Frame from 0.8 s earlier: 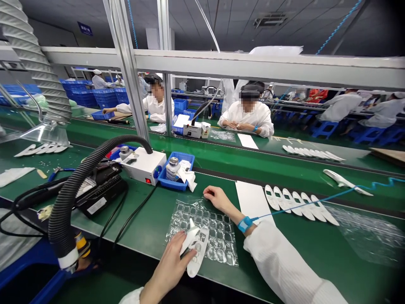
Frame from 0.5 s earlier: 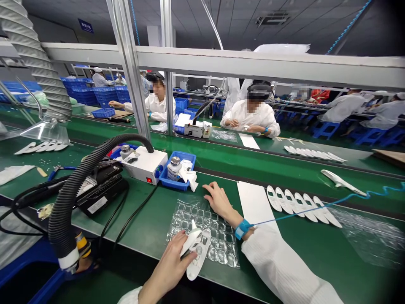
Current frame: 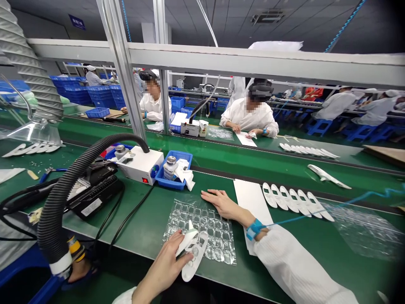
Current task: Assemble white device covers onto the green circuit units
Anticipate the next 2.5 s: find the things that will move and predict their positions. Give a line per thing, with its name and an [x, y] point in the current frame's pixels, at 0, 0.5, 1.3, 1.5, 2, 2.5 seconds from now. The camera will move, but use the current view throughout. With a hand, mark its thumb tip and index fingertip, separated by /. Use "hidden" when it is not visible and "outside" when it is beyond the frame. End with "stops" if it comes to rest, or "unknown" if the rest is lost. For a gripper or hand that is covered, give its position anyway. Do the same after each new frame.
white device cover and green circuit unit: [192, 250] [193, 247] [209, 240] [210, 240] [208, 247] [205, 248]
small clear display window: hidden hidden [229, 215] [235, 211] [216, 233] [212, 234]
left hand: [194, 251]/[195, 238] [197, 248]/[197, 239] [215, 241]/[211, 239] [216, 243]/[211, 242] [215, 250]/[210, 249] [212, 250]/[207, 250]
right hand: [213, 202]/[200, 197] [227, 212]/[227, 216] [233, 213]/[233, 217] [238, 210]/[238, 214] [221, 229]/[223, 237] [217, 234]/[221, 236]

